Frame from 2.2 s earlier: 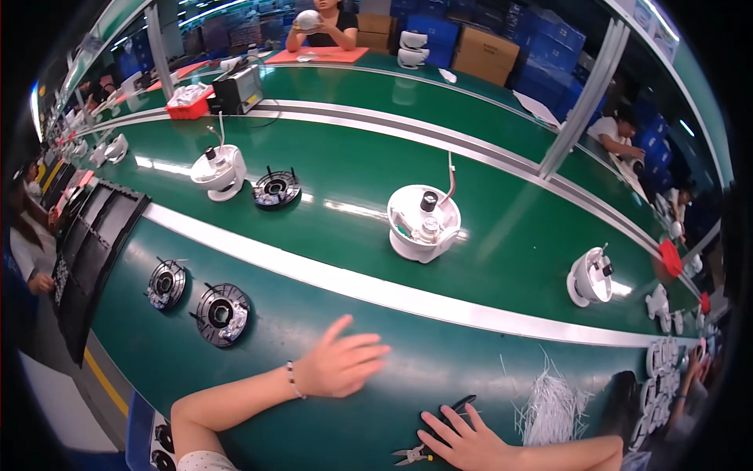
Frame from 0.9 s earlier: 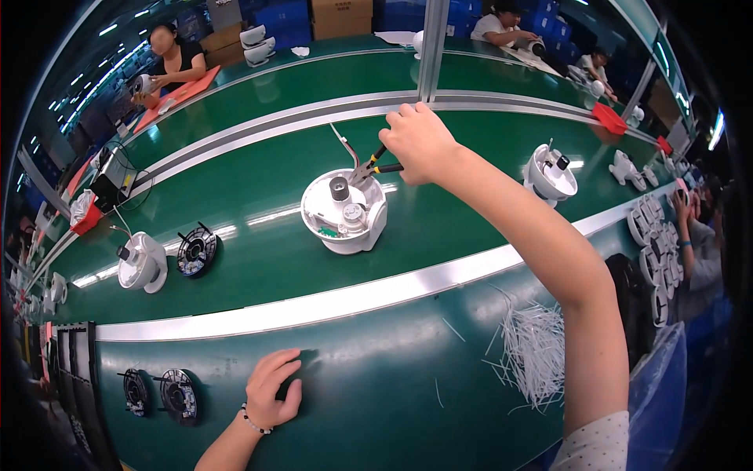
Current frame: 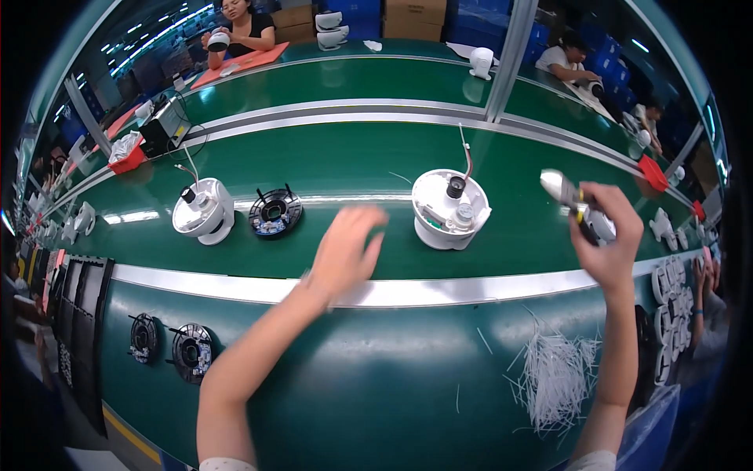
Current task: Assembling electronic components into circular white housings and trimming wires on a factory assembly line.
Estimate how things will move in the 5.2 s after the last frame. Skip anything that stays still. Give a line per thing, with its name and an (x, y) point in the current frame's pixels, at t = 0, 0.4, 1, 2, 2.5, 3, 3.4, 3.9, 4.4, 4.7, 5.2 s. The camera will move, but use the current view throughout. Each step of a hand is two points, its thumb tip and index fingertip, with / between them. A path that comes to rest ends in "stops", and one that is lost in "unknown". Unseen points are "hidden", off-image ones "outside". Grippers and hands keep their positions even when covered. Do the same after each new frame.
black and yellow cutting pliers: (574, 200) (470, 446) (403, 453) (379, 433) (277, 238) (244, 155) (255, 163) (274, 122) (361, 388) (372, 405) (323, 456)
black disc with circuit board: (275, 214) (275, 214) (275, 214) (121, 363) (134, 356) stops
left hand: (377, 238)/(383, 220) (398, 180)/(393, 174) (330, 241)/(348, 219) (135, 390)/(122, 377) (140, 377)/(125, 363) (204, 389)/(202, 381) (204, 384)/(204, 376) (201, 381)/(201, 374) (243, 250)/(231, 237) (255, 233)/(252, 236) (385, 355)/(381, 345)
right hand: (579, 221)/(586, 186) (498, 434)/(504, 409) (406, 449)/(409, 427) (388, 436)/(385, 415) (323, 218)/(253, 167) (267, 130)/(248, 123) (280, 144)/(264, 134) (301, 113)/(289, 99) (336, 420)/(333, 391) (352, 431)/(347, 407) (337, 454)/(331, 432)

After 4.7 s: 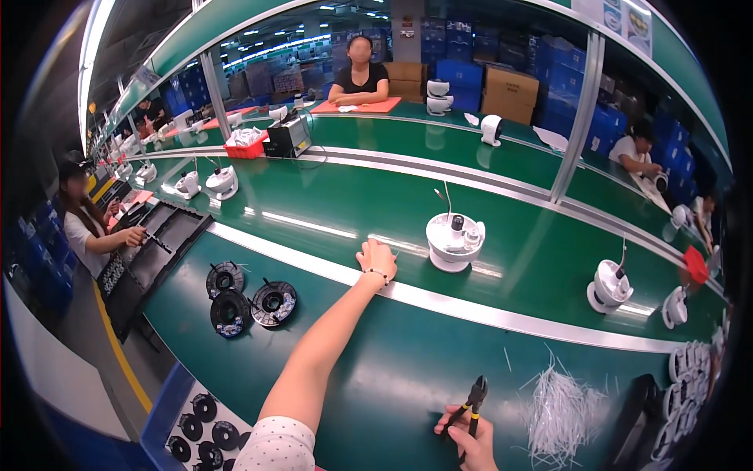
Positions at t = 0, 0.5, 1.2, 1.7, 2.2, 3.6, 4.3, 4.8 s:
black and yellow cutting pliers: (472, 407) (415, 445) (421, 439) (425, 436) (421, 436) hidden hidden hidden
left hand: (390, 258)/(387, 260) (491, 370)/(491, 361) (460, 369)/(468, 366) (461, 372)/(468, 368) unknown
right hand: (448, 427)/(447, 408) (425, 447)/(435, 421) (420, 450)/(429, 422) (421, 452)/(430, 422) (422, 451)/(429, 422) (429, 448)/(439, 425) (442, 442)/(455, 418) (447, 440)/(459, 416)

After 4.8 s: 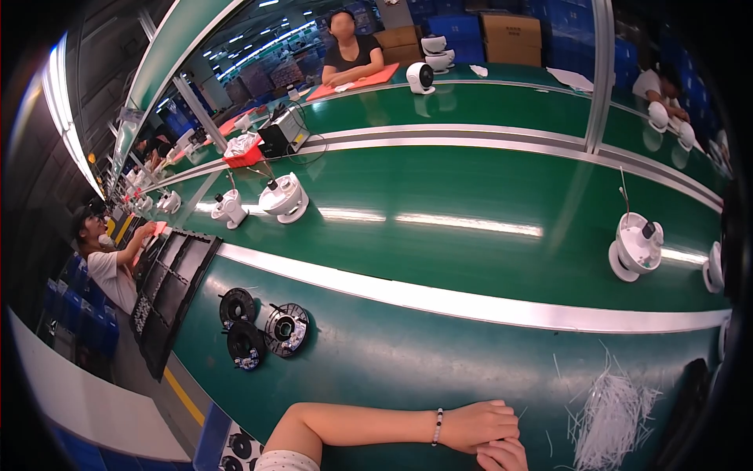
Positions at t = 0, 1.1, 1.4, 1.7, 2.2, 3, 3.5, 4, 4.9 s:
black and yellow cutting pliers: hidden hidden hidden (524, 447) (328, 145) (342, 168) (357, 161) (378, 168) (293, 233)
left hand: (495, 446)/(508, 438) (502, 421)/(541, 387) (509, 396)/(533, 394) (519, 407)/(532, 412) (522, 419)/(532, 420) (510, 428)/(516, 423) (507, 430)/(517, 429) (501, 430)/(508, 430) (456, 440)/(464, 441)
right hand: outside/(482, 454) outside/(492, 455) outside/(478, 464) (543, 432)/(534, 401) (364, 127)/(325, 116) (366, 160)/(348, 147) (381, 155)/(365, 140) (404, 160)/(383, 146) (313, 209)/(295, 206)

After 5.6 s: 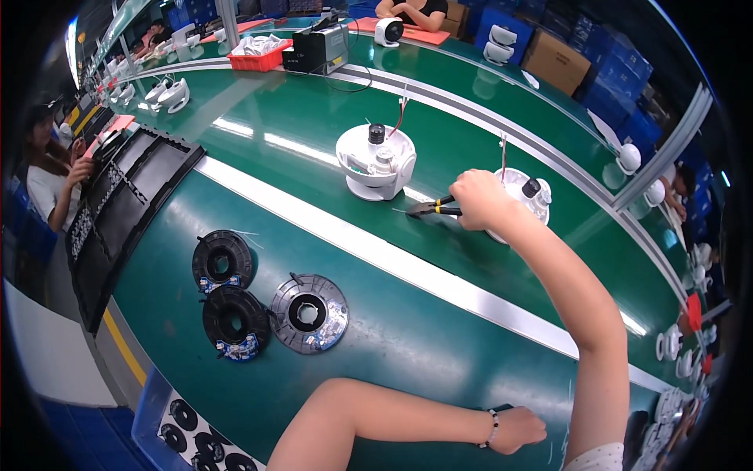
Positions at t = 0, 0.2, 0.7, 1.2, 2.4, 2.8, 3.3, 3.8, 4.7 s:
black and yellow cutting pliers: (437, 207) (450, 212) (508, 244) (428, 107) (445, 137) (449, 136) (461, 147) (487, 155) (463, 201)
thin white tie offcut: (402, 212) (413, 219) (494, 320) stops
left hand: (516, 439)/(524, 439) (512, 440)/(520, 439) (502, 438)/(509, 437) (489, 434)/(499, 437) (493, 450)/(499, 447) (487, 449)/(495, 444) (476, 429)/(486, 429) (468, 408)/(480, 406) (505, 392)/(513, 391)
right hand: (467, 213)/(467, 204) (491, 220)/(485, 208) (555, 246)/(546, 217) (453, 120)/(460, 103) (469, 151)/(464, 121) (472, 151)/(470, 122) (479, 163)/(484, 140) (509, 168)/(512, 151) (490, 197)/(490, 195)

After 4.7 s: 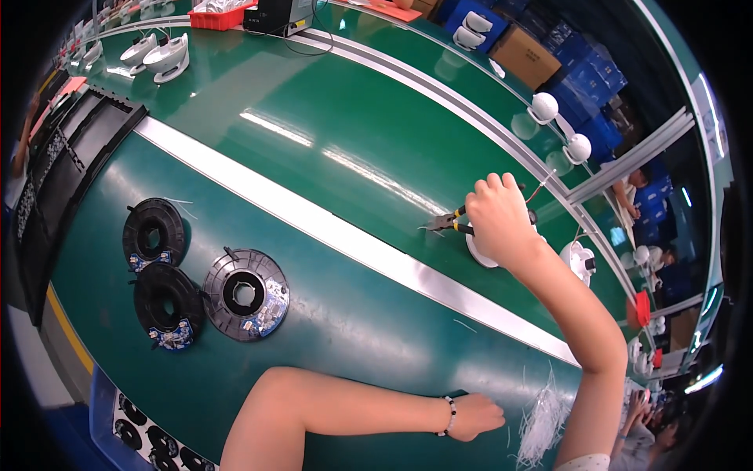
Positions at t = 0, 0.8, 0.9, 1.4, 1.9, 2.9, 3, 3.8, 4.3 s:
black and yellow cutting pliers: (454, 220) (585, 436) (586, 460) outside outside stops
stack of white plastic rings: hidden hidden hidden hidden outside hidden hidden (598, 408) (576, 387)
thin white tie offcut: (424, 227) (539, 406) (539, 406) hidden hidden hidden hidden hidden hidden
left hand: (476, 424)/(484, 424) (500, 429)/(518, 425) (497, 393)/(512, 371) (551, 403)/(559, 395) (544, 440)/(557, 437) outside outside (457, 461)/(473, 460) (454, 454)/(468, 452)
right hand: (487, 221)/(487, 217) (592, 437)/(602, 422) (588, 461)/(602, 447) outside outside outside outside (594, 409)/(602, 391) (569, 394)/(571, 383)

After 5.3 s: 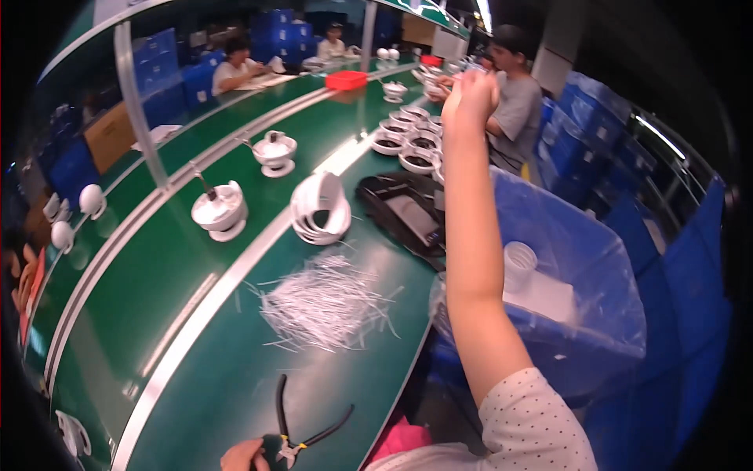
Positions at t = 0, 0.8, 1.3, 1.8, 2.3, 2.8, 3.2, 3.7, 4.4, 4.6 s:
black and yellow cutting pliers: (294, 445) (294, 445) (294, 445) (294, 445) (294, 445) (294, 445) (294, 445) (304, 447) (86, 350) (60, 317)
stack of white plastic rings: (518, 261) hidden hidden (579, 186) (418, 235) (408, 228) (383, 256) stops
left hand: (262, 448)/(265, 441) (312, 417)/(317, 401) (324, 409)/(328, 393) (311, 451)/(315, 440) (308, 455)/(315, 446) (315, 454)/(318, 441) (312, 452)/(314, 440) (287, 466)/(289, 457) (277, 467)/(277, 461) (285, 465)/(279, 467)
right hand: (475, 74)/(486, 70) (383, 223)/(371, 202) (386, 141)/(386, 116) (583, 196)/(580, 180) (432, 241)/(432, 245) (417, 235)/(424, 232) (390, 298)/(412, 257) (358, 431)/(302, 407) (91, 299)/(70, 304) (58, 279)/(44, 289)

